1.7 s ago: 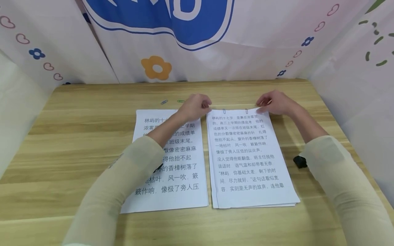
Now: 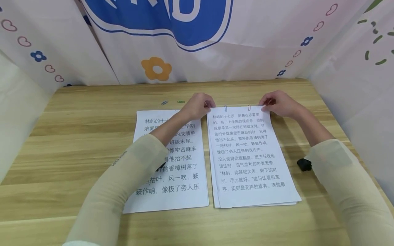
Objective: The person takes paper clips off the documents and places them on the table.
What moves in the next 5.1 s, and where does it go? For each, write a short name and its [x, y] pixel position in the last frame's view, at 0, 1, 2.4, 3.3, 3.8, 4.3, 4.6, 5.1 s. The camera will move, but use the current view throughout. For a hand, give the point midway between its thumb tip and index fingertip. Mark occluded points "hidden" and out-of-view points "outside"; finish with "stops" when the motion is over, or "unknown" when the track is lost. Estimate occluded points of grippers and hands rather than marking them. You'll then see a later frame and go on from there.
left hand: [207, 109] [217, 105] [222, 104] [223, 105] [223, 104] [223, 103] stops

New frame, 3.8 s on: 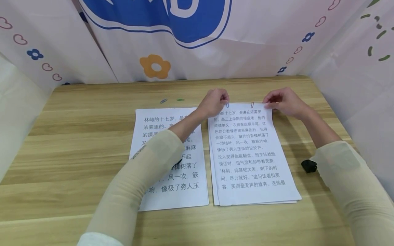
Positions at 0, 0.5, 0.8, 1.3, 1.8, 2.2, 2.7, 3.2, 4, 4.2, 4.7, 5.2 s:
blue paper clip: [228, 105] [228, 104] [228, 103] [228, 102] [228, 101] [227, 99] [223, 96] [220, 97] [219, 99] stops
left hand: [223, 102] [222, 102] [223, 100] [223, 99] [222, 99] [221, 96] [216, 95] [213, 96] [211, 97] [210, 97] [208, 99] [207, 99]

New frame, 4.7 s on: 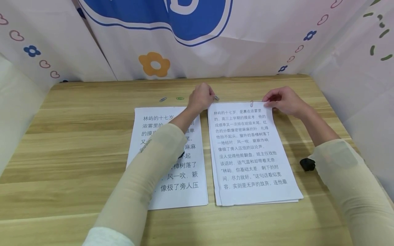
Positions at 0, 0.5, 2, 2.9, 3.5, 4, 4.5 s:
left hand: [208, 98] [207, 98] [206, 99] [208, 97] [226, 98] [237, 104] [242, 104]

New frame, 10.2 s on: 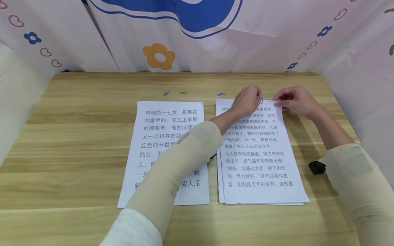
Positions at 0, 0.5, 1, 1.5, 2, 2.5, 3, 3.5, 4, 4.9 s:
red paper clip: [261, 101] [260, 100] [261, 99] [261, 97] [260, 95] [258, 93] [258, 90] [258, 91] [256, 93] [253, 94]
left hand: [255, 99] [255, 98] [255, 97] [254, 94] [253, 93] [251, 93] [250, 93] [249, 94] [246, 94] [245, 96]

